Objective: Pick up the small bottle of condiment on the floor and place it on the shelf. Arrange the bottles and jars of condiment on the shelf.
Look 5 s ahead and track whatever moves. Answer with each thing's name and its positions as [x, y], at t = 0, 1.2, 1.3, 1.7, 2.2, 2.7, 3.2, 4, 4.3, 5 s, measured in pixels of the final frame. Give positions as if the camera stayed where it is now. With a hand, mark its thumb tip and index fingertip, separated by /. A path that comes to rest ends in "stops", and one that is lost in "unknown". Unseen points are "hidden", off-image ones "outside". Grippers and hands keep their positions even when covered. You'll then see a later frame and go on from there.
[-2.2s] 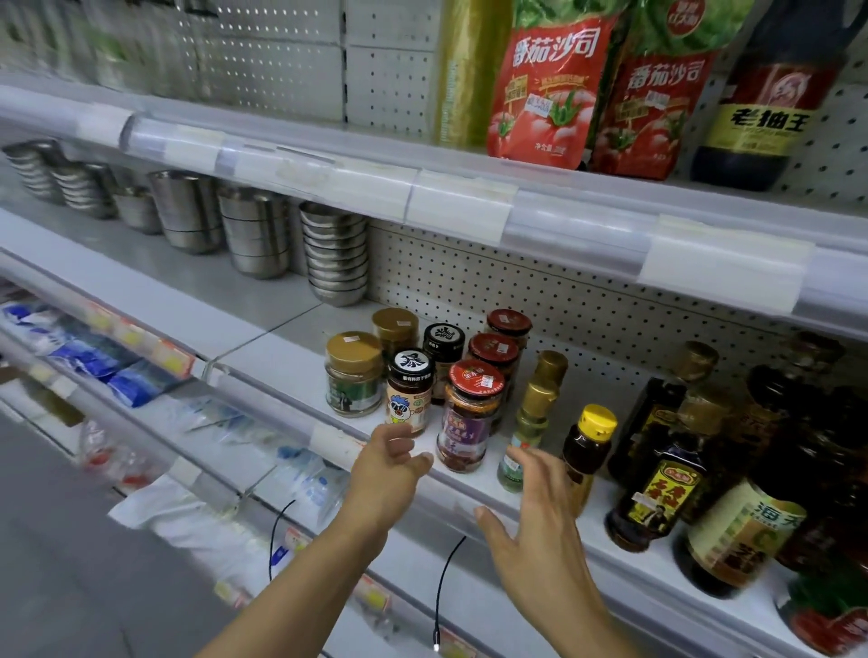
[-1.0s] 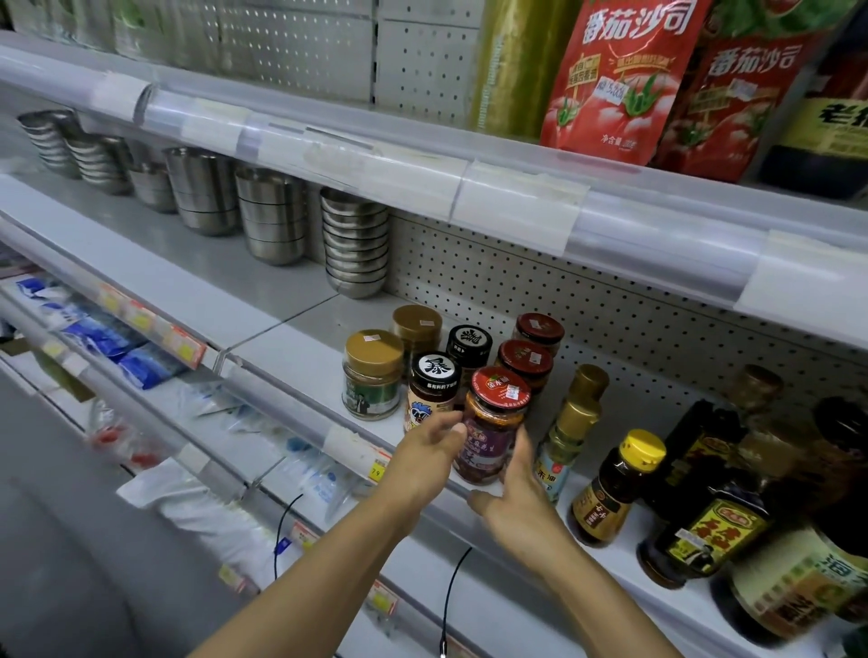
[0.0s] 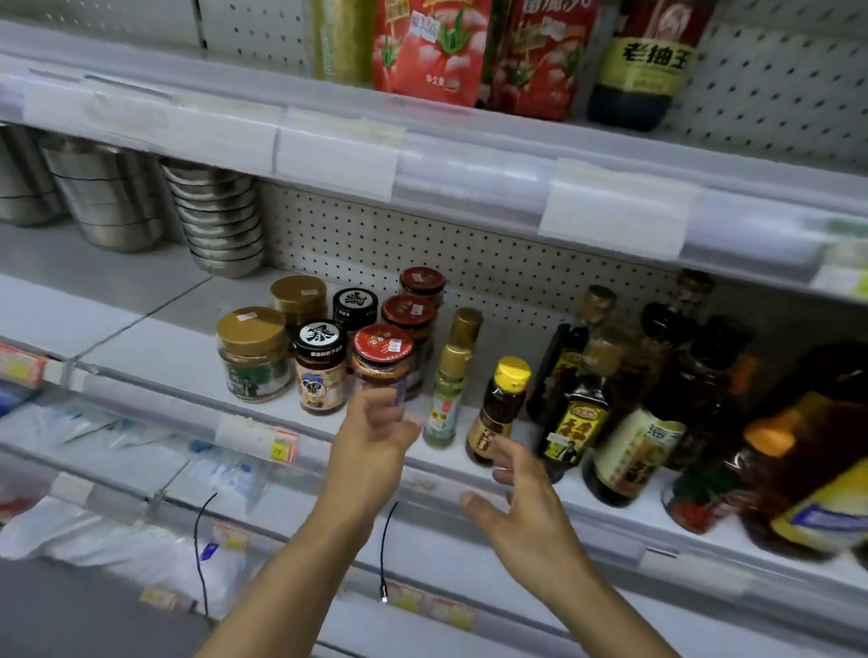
small red sauce bottle with orange nozzle: [726, 482] [726, 482] [726, 482] [726, 482] [709, 463] [728, 473] [728, 473] hidden hidden hidden
left hand: [415, 415]/[401, 388] outside outside [854, 575]/[772, 518] [740, 499]/[686, 453] [763, 519]/[671, 456] outside outside outside outside
right hand: [459, 481]/[487, 424] outside outside outside outside outside outside outside outside outside

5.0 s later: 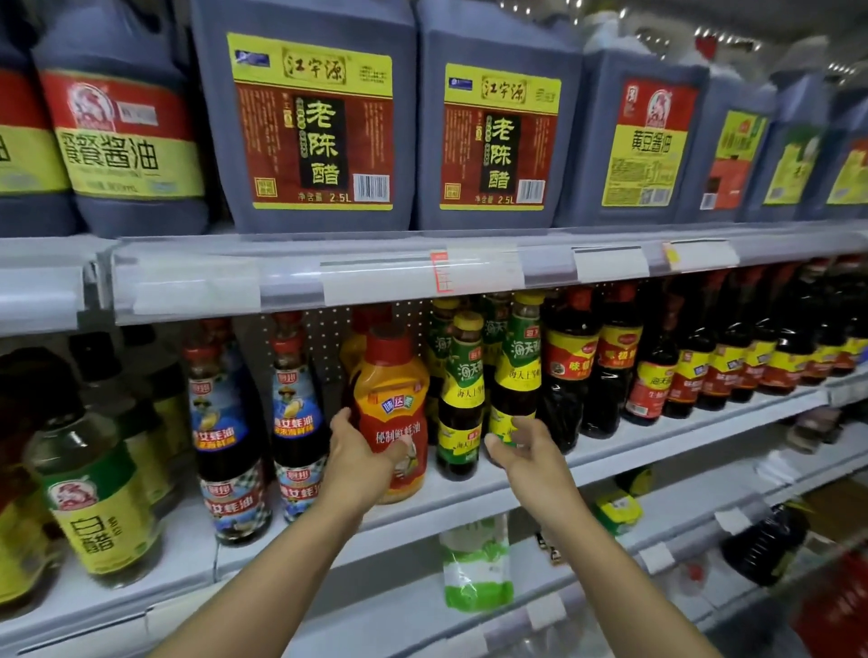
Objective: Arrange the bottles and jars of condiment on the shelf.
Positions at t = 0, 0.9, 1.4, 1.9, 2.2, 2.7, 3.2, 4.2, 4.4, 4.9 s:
left hand: [406, 436]/[353, 407] [420, 418]/[362, 409] [489, 426]/[425, 403] [612, 451]/[554, 420] [671, 491]/[604, 455] [665, 496]/[589, 458] [651, 390]/[607, 378] [630, 360]/[599, 362] [647, 386]/[596, 369] [690, 416]/[634, 393]
right hand: [486, 430]/[508, 409] [449, 347]/[465, 330] [550, 407]/[554, 372] [706, 423]/[717, 397] [792, 473]/[803, 442] [761, 467]/[767, 436] [667, 327]/[657, 326] [643, 326]/[607, 348] [652, 331]/[613, 348] [714, 355]/[704, 360]

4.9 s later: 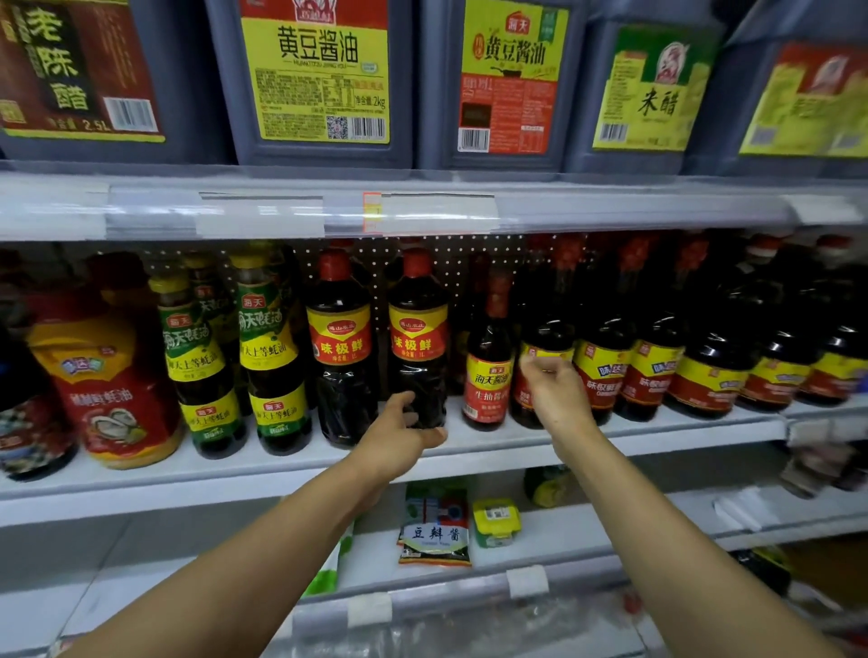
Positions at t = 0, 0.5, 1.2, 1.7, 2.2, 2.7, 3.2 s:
left hand: [446, 425]/[414, 388] [486, 390]/[459, 360] [481, 390]/[461, 356] [500, 385]/[477, 355] [548, 376]/[526, 342] [556, 372]/[530, 331] [556, 378]/[527, 335]
right hand: [523, 354]/[527, 359] [505, 296]/[505, 300] [483, 296]/[488, 298] [545, 295]/[540, 303] [658, 309]/[646, 309] [559, 276]/[559, 282] [554, 282]/[558, 285]

